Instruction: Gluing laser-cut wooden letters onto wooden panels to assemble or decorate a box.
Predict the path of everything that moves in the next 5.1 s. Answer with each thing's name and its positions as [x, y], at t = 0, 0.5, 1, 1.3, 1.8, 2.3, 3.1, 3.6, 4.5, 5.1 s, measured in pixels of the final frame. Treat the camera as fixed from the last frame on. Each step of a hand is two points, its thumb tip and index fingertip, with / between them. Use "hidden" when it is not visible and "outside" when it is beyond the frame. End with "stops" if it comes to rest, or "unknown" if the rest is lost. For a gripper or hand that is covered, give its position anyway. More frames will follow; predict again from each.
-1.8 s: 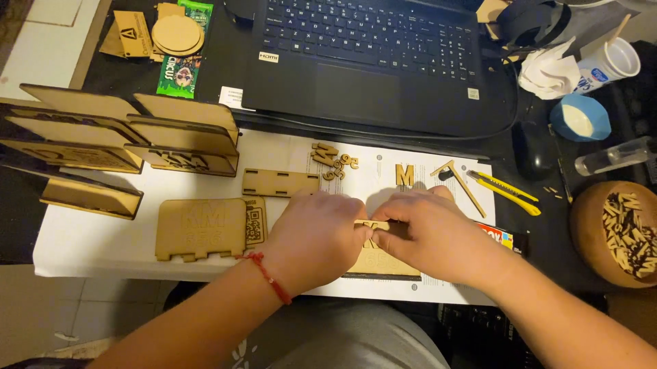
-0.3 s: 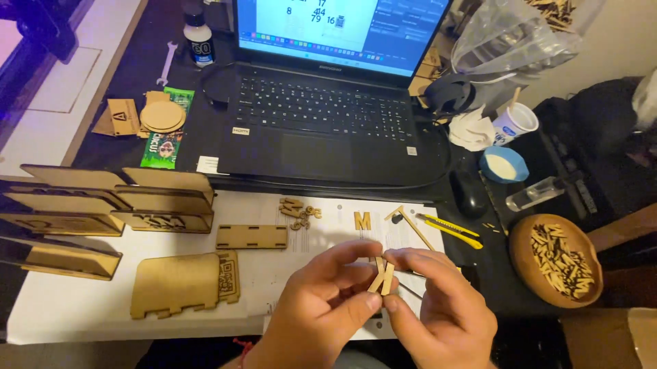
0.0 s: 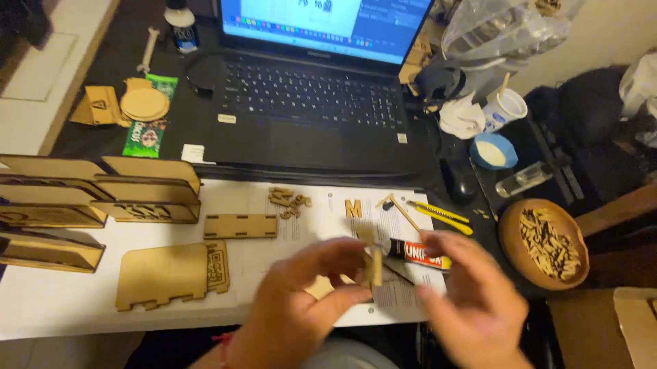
wooden letter K: [373, 266] [306, 273] [304, 281] [297, 280] hidden hidden [393, 259] [393, 270] [395, 275] [394, 277]
thin wooden glue applicator stick: [398, 275] [391, 268] [383, 219] [384, 224] [381, 226] [380, 227] [433, 266] [426, 280] [429, 279] [421, 287]
left hand: [363, 292]/[364, 248] [305, 292]/[300, 253] [299, 302]/[294, 262] [292, 300]/[289, 261] [412, 307]/[415, 293] [430, 293]/[425, 269] [387, 283]/[383, 245] [384, 289]/[383, 250] [388, 297]/[385, 257] [387, 297]/[381, 261]
right hand: [417, 288]/[444, 247] [403, 282]/[403, 273] [410, 227]/[406, 231] [416, 227]/[406, 222] [410, 215]/[389, 214] [410, 213]/[392, 219] [462, 272]/[452, 274] [460, 288]/[449, 282] [462, 282]/[447, 274] [452, 293]/[437, 285]

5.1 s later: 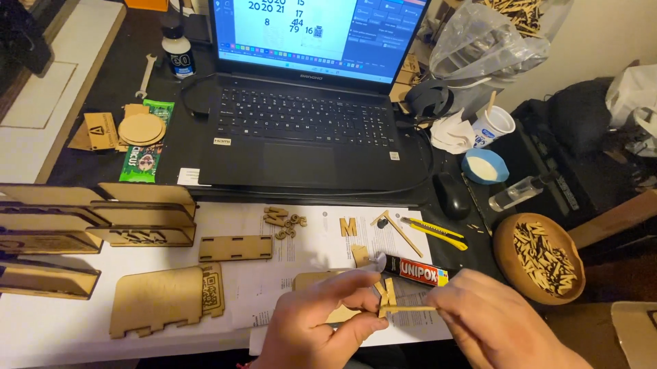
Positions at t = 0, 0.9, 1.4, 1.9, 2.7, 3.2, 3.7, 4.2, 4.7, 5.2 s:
wooden letter K: [386, 298] [389, 302] [383, 300] [387, 307] [391, 315] [389, 320] [384, 310] [391, 319] [391, 319] [334, 302]
thin wooden glue applicator stick: [413, 309] [416, 303] [415, 312] [417, 298] [404, 300] [410, 310] [406, 312] [407, 302] [411, 333] [428, 293]
left hand: [380, 319]/[373, 282] [381, 323]/[378, 281] [375, 321]/[373, 281] [377, 325]/[376, 289] [379, 335]/[379, 299] [381, 338]/[381, 308] [380, 332]/[372, 299] [384, 341]/[378, 313] [385, 348]/[379, 316] [327, 328]/[328, 290]
right hand: [443, 314]/[430, 306] [453, 309]/[436, 296] [459, 313]/[437, 298] [453, 304]/[435, 293] [449, 315]/[427, 289] [462, 330]/[437, 299] [454, 330]/[426, 300] [453, 318]/[430, 292] [460, 342]/[429, 319] [449, 299]/[434, 291]

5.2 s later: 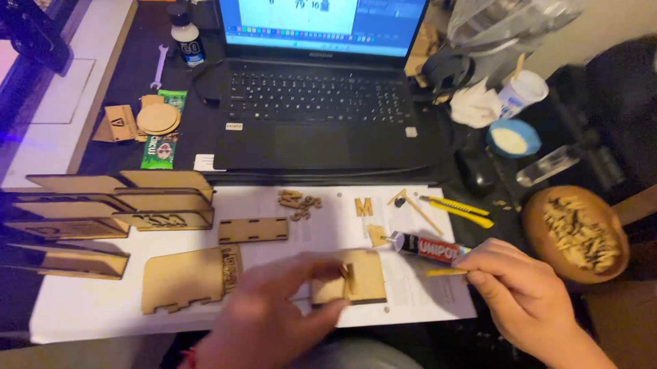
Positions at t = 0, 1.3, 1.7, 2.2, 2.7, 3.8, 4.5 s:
wooden letter K: [348, 281] [334, 273] [334, 273] [332, 270] [336, 272] [334, 265] [332, 259]
thin wooden glue applicator stick: [448, 272] [399, 280] [399, 280] [399, 280] [398, 286] hidden hidden
left hand: [342, 306]/[342, 269] [329, 276]/[322, 267] [332, 274]/[320, 271] [331, 280]/[318, 273] [338, 284]/[329, 264] [320, 281]/[336, 270] [317, 284]/[325, 255]
right hand: [469, 277]/[454, 270] [418, 286]/[407, 279] [418, 286]/[408, 280] [419, 286]/[407, 279] [417, 290]/[410, 283] [356, 303]/[371, 317] [377, 287]/[391, 302]

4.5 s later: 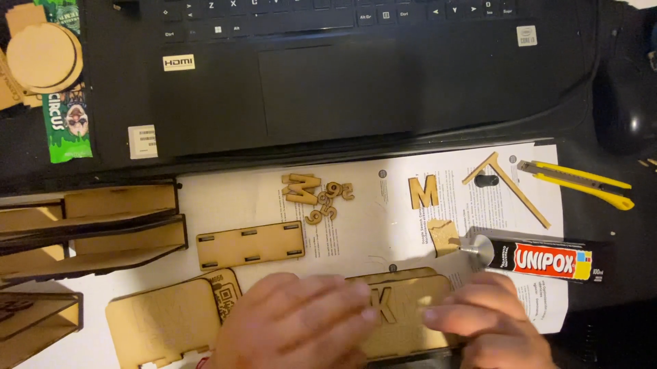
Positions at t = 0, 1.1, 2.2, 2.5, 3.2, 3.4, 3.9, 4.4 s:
left hand: [359, 342]/[369, 306] [390, 312]/[360, 297] [396, 294]/[358, 299] [392, 293]/[353, 302] [394, 290]/[357, 301] [360, 302]/[358, 263] [375, 321]/[370, 299] [368, 337]/[365, 299]
right hand: [457, 357]/[472, 360] [464, 350]/[455, 347] outside/[451, 362] [421, 365]/[435, 364] [427, 366]/[443, 364] [433, 353]/[449, 363] [403, 324]/[400, 317] [514, 299]/[516, 325]

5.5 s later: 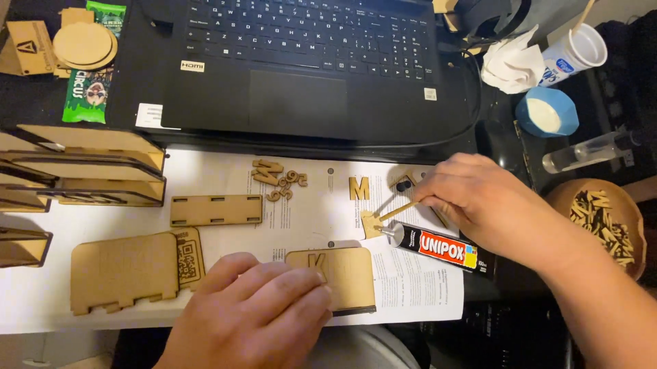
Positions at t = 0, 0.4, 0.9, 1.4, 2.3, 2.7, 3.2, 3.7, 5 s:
wooden letter M: [358, 189] [358, 189] [358, 189] [358, 189] [358, 189] [358, 189] [360, 186] [386, 266] [362, 307]
thin wooden glue applicator stick: [398, 210] [393, 216] [393, 221] [397, 221] [405, 210] [475, 208] [482, 260] [453, 280] [423, 316]
left hand: [321, 300]/[325, 296] [309, 305]/[307, 297] [296, 310]/[294, 299] [432, 367]/[417, 353] [445, 345]/[459, 270] [322, 229]/[325, 238] [346, 189]/[343, 194] [363, 297]/[387, 249] [339, 336]/[348, 300]
right hand: [428, 205]/[414, 204] [428, 205]/[404, 208] [402, 205]/[406, 211] [402, 192]/[396, 205] [424, 196]/[413, 194] [488, 229]/[475, 212] [484, 279]/[468, 256] [490, 306]/[487, 282] [465, 334]/[444, 309]

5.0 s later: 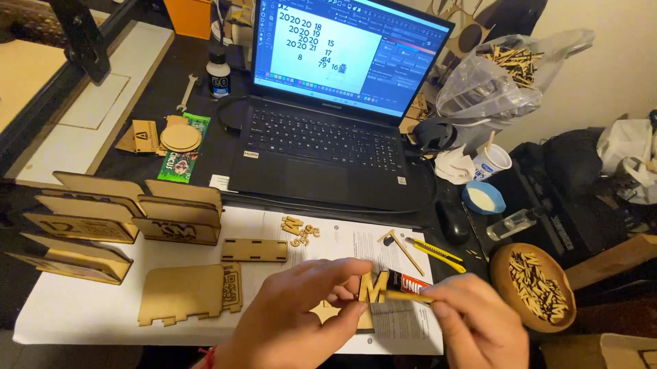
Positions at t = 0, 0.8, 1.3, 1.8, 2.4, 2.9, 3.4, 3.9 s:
thin wooden glue applicator stick: [409, 296] [411, 292] [410, 297] [398, 302] [393, 304] [380, 296] [391, 304] [387, 300]
left hand: [360, 307]/[368, 270] [358, 306]/[368, 265] [359, 306]/[370, 269] [360, 307]/[370, 270] [363, 309]/[365, 268] [360, 301]/[352, 267] [356, 302]/[348, 266] [360, 303]/[353, 269]
right hand: [433, 302]/[421, 292] [436, 300]/[424, 290] [436, 301]/[422, 285] [419, 313]/[408, 298] [409, 319]/[407, 303] [395, 318]/[392, 300] [407, 330]/[396, 304] [404, 318]/[396, 306]

